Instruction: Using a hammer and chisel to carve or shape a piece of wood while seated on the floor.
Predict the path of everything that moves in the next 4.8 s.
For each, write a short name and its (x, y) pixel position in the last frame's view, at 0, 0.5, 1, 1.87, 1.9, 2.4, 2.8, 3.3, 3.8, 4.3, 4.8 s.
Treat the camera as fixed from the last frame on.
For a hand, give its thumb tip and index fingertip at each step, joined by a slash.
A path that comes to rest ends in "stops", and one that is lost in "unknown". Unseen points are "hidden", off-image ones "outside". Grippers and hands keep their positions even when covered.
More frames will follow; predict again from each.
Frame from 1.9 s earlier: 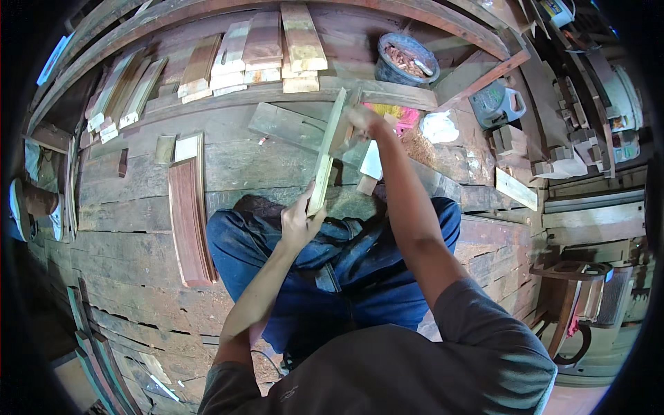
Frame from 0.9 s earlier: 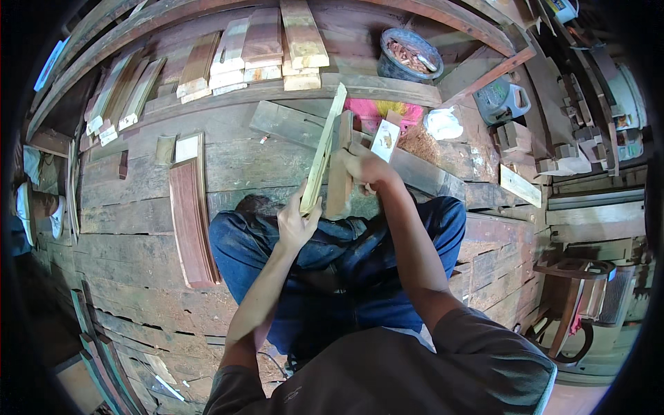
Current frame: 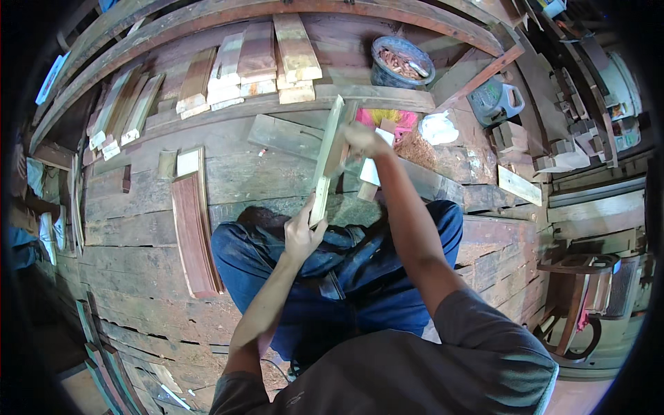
pale wooden board: (327, 158) (309, 152) (310, 157) (327, 160) (326, 159) (323, 162) (322, 165) (325, 164) (329, 164) (320, 164) (313, 169)
wooden sanding stick with gray abrasive: (340, 140) (341, 208) (377, 182) (347, 191) (347, 191) (349, 192) (343, 199) (340, 158) (350, 192) (346, 193) (341, 193)
left hand: (322, 216)/(312, 195) (299, 205)/(286, 192) (300, 207)/(287, 190) (324, 228)/(315, 197) (324, 227)/(315, 197) (338, 206)/(327, 181) (330, 207)/(326, 183) (334, 207)/(324, 177) (343, 204)/(332, 176) (334, 201)/(331, 180) (319, 203)/(322, 194)
right hand: (337, 128)/(338, 142) (336, 195)/(334, 190) (379, 179)/(369, 173) (349, 181)/(347, 179) (348, 182)/(346, 179) (346, 184)/(344, 185) (338, 199)/(345, 196) (333, 162)/(342, 158) (338, 185)/(348, 180) (338, 189)/(349, 183) (334, 184)/(345, 179)

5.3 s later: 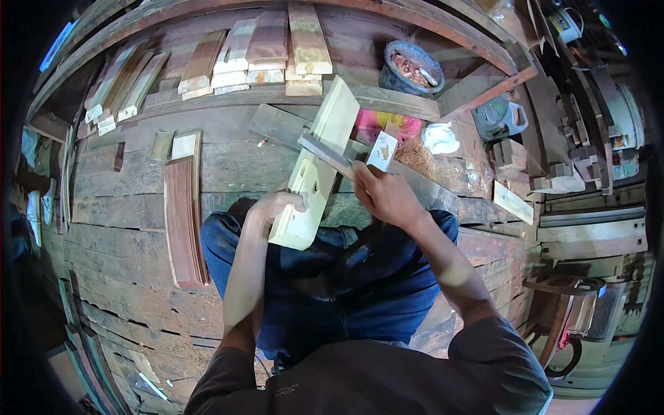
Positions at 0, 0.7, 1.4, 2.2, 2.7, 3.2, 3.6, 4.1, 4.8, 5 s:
pale wooden board: (316, 164) (327, 171) (334, 169) (336, 162) (323, 158) (312, 152) (314, 153) stops
wooden sanding stick with gray abrasive: (350, 171) (356, 176) (361, 174) (367, 153) (364, 144) (350, 147) (355, 144) (347, 142) (314, 183) (359, 135)
left hand: (303, 208)/(316, 184) (310, 214)/(324, 188) (326, 216)/(335, 196) (329, 209)/(334, 192) (317, 191)/(322, 171) (283, 190)/(272, 182) (287, 190)/(276, 182) (290, 190)/(278, 183) (289, 192)/(274, 186) (294, 187)/(278, 182)
right hand: (363, 177)/(366, 164) (369, 180)/(368, 164) (368, 179)/(373, 167) (376, 166)/(380, 153) (366, 151)/(372, 141) (348, 156)/(353, 145) (352, 161)/(353, 146) (344, 157)/(349, 146) (322, 191)/(323, 174) (351, 154)/(355, 147)

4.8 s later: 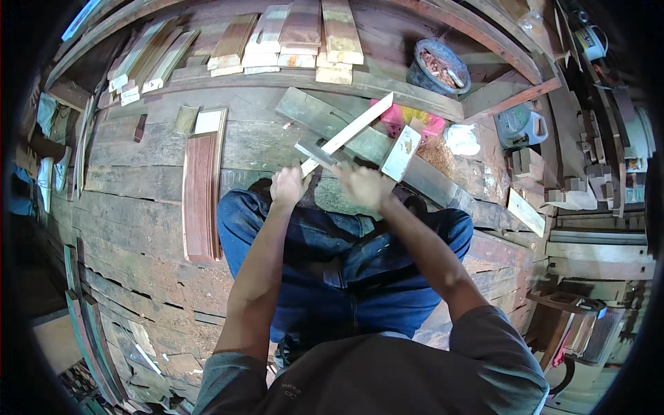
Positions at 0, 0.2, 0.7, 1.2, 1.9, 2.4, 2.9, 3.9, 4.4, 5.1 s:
pale wooden board: (339, 140) (344, 139) (342, 138) (340, 139) (355, 152) (351, 146) (349, 138) stops
wooden sanding stick with gray abrasive: (337, 168) (386, 127) (345, 161) (343, 158) (344, 157) (392, 175) (420, 176) (435, 185) (388, 155) (356, 154)
right hand: (345, 177)/(347, 161) (377, 143)/(382, 137) (351, 173)/(353, 159) (348, 170)/(347, 150) (343, 169)/(347, 158) (398, 184)/(372, 177) (417, 211)/(374, 176) (415, 247)/(367, 195) (384, 185)/(388, 174) (362, 179)/(365, 162)

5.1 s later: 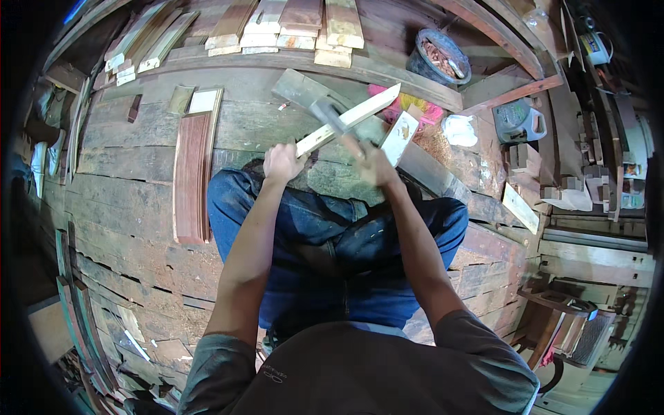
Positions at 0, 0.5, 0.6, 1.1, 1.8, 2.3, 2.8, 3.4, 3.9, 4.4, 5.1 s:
wooden sanding stick with gray abrasive: (348, 139) (377, 120) (350, 138) (330, 151) (393, 104) (376, 119) (350, 134) (345, 140) (363, 134) (390, 114) (348, 135)
right hand: (353, 164)/(356, 147) (370, 142)/(374, 126) (354, 156)/(357, 138) (347, 163)/(348, 141) (388, 124)/(391, 128) (362, 148)/(369, 136) (356, 146)/(360, 135) (354, 161)/(356, 144) (365, 150)/(367, 137) (377, 138)/(378, 134) (358, 156)/(356, 141)

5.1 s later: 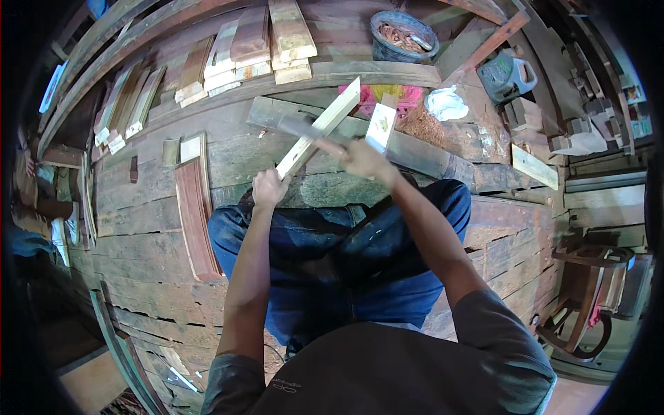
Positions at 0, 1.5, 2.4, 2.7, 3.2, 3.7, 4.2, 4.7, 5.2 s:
pale wooden board: (314, 133) (287, 125) (279, 148) (282, 151) stops
wooden sanding stick with gray abrasive: (328, 145) (339, 124) (349, 119) (348, 121) (310, 150) (274, 171) (287, 168) (327, 146) (327, 153)
left hand: (290, 177)/(274, 175) (291, 130)/(278, 130) (278, 149)/(284, 145) (291, 162)/(288, 162) (292, 158)/(300, 167) (279, 167)/(277, 162) (285, 162)/(285, 161) (286, 170)/(267, 148) (263, 182)/(240, 151)
right hand: (342, 163)/(338, 148) (338, 146)/(339, 152) (345, 144)/(346, 153) (345, 141)/(348, 150) (317, 173)/(328, 159) (331, 155)/(343, 140) (310, 175)/(315, 181) (321, 167)/(340, 155) (322, 176)/(339, 163)

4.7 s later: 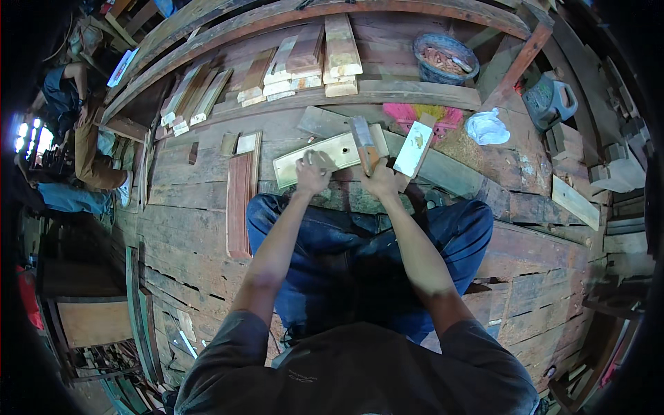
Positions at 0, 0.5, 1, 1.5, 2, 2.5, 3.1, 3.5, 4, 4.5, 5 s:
pale wooden board: (330, 156) (335, 156) (349, 146) (339, 139) (333, 143) (333, 140) (325, 133) (332, 137) (335, 150) (350, 119) (328, 124)
wooden sanding stick with gray abrasive: (369, 156) (370, 163) (379, 152) (378, 134) (343, 160) (362, 149) (371, 153) (369, 162) (394, 157) (394, 122) (373, 118)
left hand: (332, 173)/(317, 151) (310, 182)/(294, 151) (323, 183)/(310, 165) (318, 165)/(310, 154) (320, 159)/(309, 155) (321, 157)/(308, 155) (312, 151)/(295, 144) (317, 150)/(303, 152) (327, 153)/(310, 162) (328, 147)/(315, 142) (323, 144)/(313, 135)
right hand: (361, 174)/(382, 167) (362, 183)/(380, 174) (376, 171)/(392, 160) (374, 158)/(386, 138) (359, 170)/(364, 149) (366, 165)/(365, 162) (374, 159)/(368, 162) (372, 167)/(370, 172) (393, 163)/(397, 167) (378, 139)/(383, 126) (362, 136)/(357, 123)

